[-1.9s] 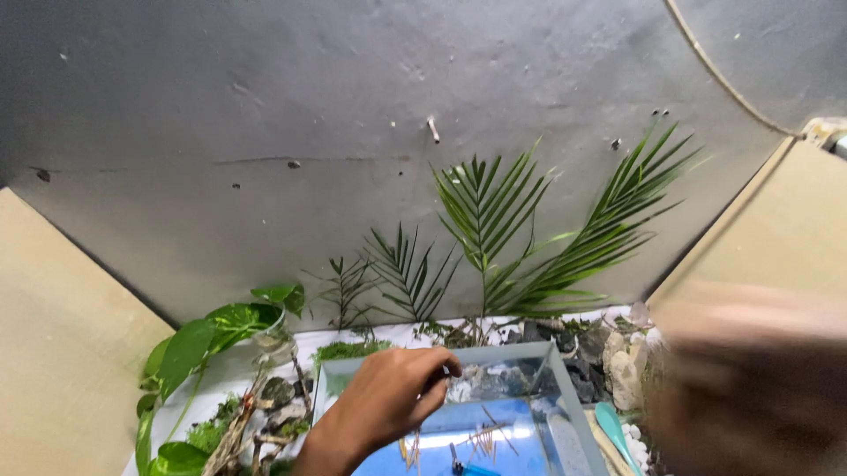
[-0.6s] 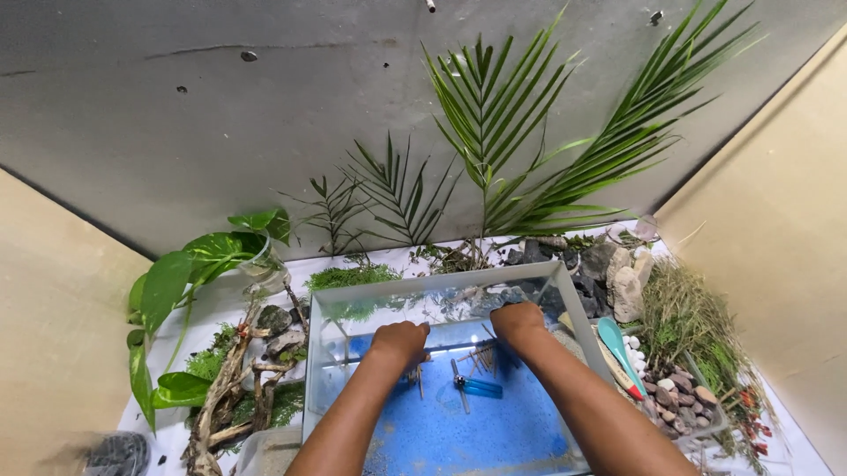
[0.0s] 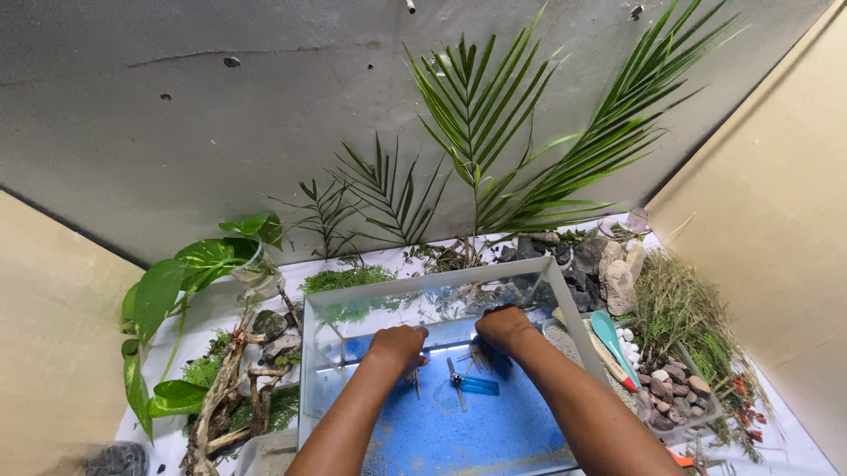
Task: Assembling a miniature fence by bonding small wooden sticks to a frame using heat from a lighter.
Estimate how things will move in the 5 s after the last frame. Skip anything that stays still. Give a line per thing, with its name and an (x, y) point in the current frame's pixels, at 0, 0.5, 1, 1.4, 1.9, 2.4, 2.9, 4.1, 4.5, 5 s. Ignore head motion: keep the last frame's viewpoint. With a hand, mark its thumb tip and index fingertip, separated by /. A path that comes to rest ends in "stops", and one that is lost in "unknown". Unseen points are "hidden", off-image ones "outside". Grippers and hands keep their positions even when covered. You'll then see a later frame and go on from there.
blue lighter: (475, 385) (475, 385) (475, 385) (466, 381) (486, 338) (482, 321) (485, 312) (466, 327) stops
long thin wooden stick: hidden (464, 334) (424, 334) (423, 334) (435, 322) stops
left hand: (422, 359)/(421, 336) (455, 336)/(454, 333) (428, 337)/(426, 345) (428, 338)/(424, 347) (434, 333)/(430, 341) stops
right hand: (494, 324)/(491, 336) (484, 332)/(478, 329) (477, 364)/(474, 363) (478, 373)/(473, 373) (485, 344)/(478, 319) (470, 333)/(482, 314) (467, 307)/(478, 312) (466, 301)/(458, 334) stops

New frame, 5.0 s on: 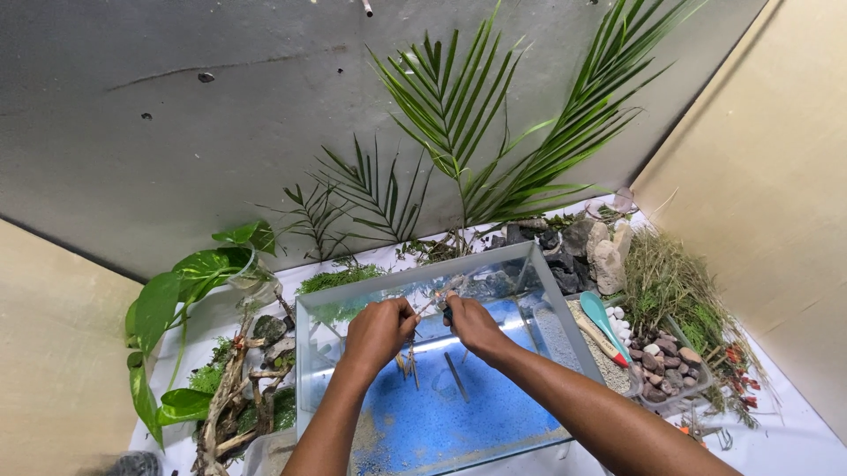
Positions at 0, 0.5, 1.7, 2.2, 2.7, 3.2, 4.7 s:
blue lighter: (449, 317) (449, 318) (447, 319) (446, 320) (448, 319) (448, 321) (494, 391)
right hand: (451, 292)/(444, 329) (452, 292)/(444, 328) (451, 296)/(443, 333) (447, 299)/(443, 331) (453, 294)/(446, 331) (451, 295)/(443, 333) (461, 320)/(463, 314)

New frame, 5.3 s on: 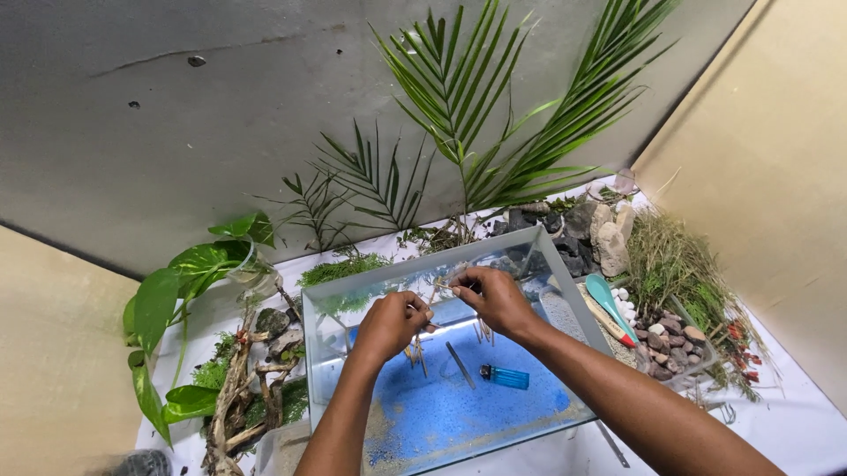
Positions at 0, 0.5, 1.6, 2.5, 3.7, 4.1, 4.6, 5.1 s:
left hand: (431, 319)/(429, 324) (436, 304)/(436, 305) (441, 298)/(439, 301) (441, 304)/(440, 307) stops
right hand: (455, 289)/(451, 284) (463, 295)/(462, 293) (463, 281)/(463, 257) (461, 287)/(458, 273) (461, 288)/(460, 280) (462, 288)/(459, 281) (462, 287)/(460, 280) (461, 285)/(464, 268)

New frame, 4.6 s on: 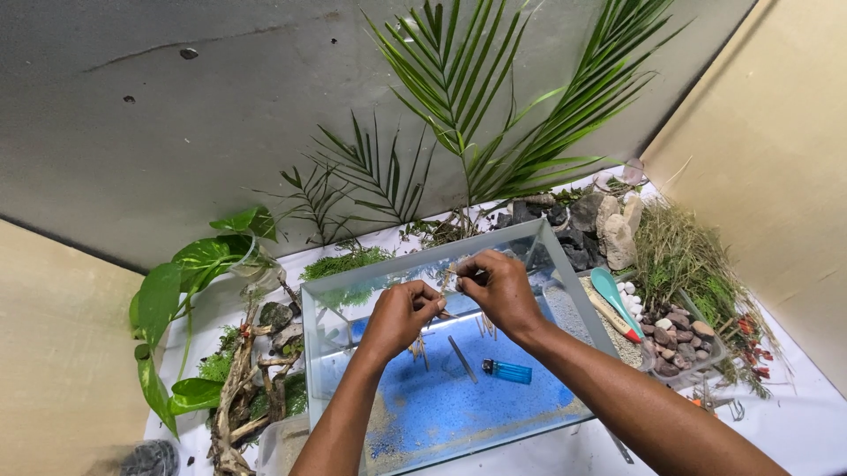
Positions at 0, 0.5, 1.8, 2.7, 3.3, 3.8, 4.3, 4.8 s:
long thin wooden stick: (442, 294) (441, 291) (447, 296) (447, 294) (448, 295) (444, 298) (436, 326) (436, 337)
right hand: (461, 281)/(459, 273) (460, 279)/(463, 262) (456, 275)/(456, 276) (462, 262)/(460, 272) (464, 266)/(463, 272) (460, 273)/(462, 282) (454, 280)/(458, 287) (500, 312)/(501, 312)

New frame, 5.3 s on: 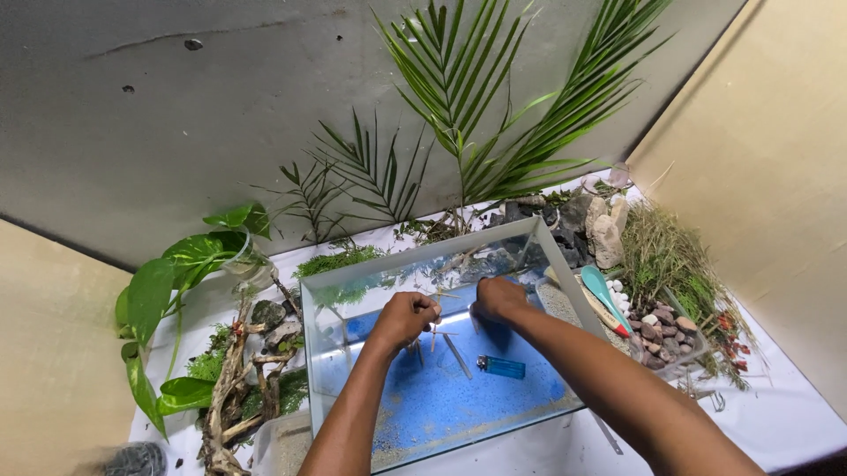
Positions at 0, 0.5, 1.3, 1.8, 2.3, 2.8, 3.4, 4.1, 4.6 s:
long thin wooden stick: (434, 333) (434, 332) (434, 321) (432, 310) (430, 302) (429, 293) (417, 287) (417, 291) (425, 282)
short wooden stick: hidden (455, 297) (450, 290) (443, 279) (437, 277) (439, 284) (435, 284) (425, 255) (433, 262)
left hand: (441, 311)/(440, 311) (439, 311)/(440, 311) (439, 301)/(437, 304) (433, 293)/(432, 298) (430, 290)/(432, 295) (433, 285)/(434, 291) (413, 267)/(417, 269) (418, 270)/(414, 271) (429, 277)/(423, 278)
right hand: (473, 308)/(482, 304) (476, 305)/(478, 306) (462, 303)/(460, 299) (450, 290)/(452, 285) (446, 284)/(446, 277) (444, 288)/(445, 280) (444, 279)/(447, 274) (431, 285)/(434, 277) (431, 289)/(434, 285)

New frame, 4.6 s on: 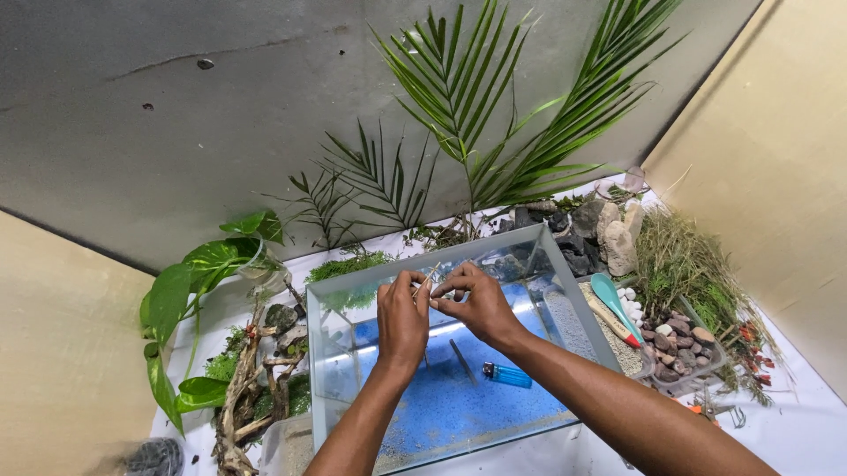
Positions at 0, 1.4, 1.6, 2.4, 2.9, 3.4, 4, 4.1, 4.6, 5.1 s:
left hand: (430, 285)/(425, 286) (419, 274)/(428, 278) (422, 274)/(428, 275) (439, 278)/(440, 280) (439, 280)/(442, 283) (436, 279)/(439, 282) (438, 281)/(439, 283) (438, 280)/(440, 282) (445, 284)/(445, 286) (446, 286)/(448, 288)
right hand: (432, 297)/(435, 294) (447, 278)/(446, 282) (447, 275)/(448, 278) (450, 268)/(454, 263) (455, 263)/(457, 260) (480, 249)/(474, 245) (449, 265)/(455, 283) (449, 265)/(457, 283) (446, 266)/(450, 273) (446, 268)/(448, 273)

